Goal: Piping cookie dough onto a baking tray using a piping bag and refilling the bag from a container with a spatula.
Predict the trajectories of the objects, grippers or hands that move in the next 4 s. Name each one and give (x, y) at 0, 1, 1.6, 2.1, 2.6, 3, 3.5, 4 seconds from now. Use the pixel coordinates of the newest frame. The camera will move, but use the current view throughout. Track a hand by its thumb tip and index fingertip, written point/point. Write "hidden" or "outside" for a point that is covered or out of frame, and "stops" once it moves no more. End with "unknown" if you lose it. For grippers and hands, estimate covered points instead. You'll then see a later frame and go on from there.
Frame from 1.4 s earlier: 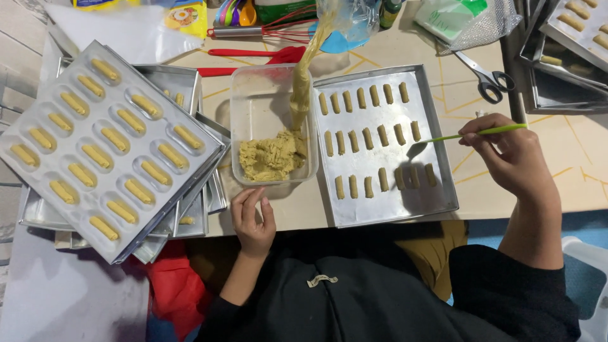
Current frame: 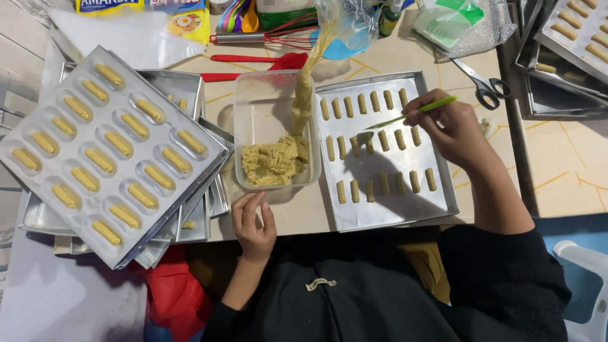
green silicone spatula: (410, 115) (470, 107) (427, 164) (410, 174) (440, 158) (461, 159) (477, 161) (349, 109)
right hand: (408, 114)/(405, 111) (481, 101)/(469, 101) (431, 168)/(425, 164) (414, 168)/(416, 159) (443, 158)/(445, 151) (465, 159)/(468, 154) (488, 160)/(475, 169) (389, 103)/(379, 99)

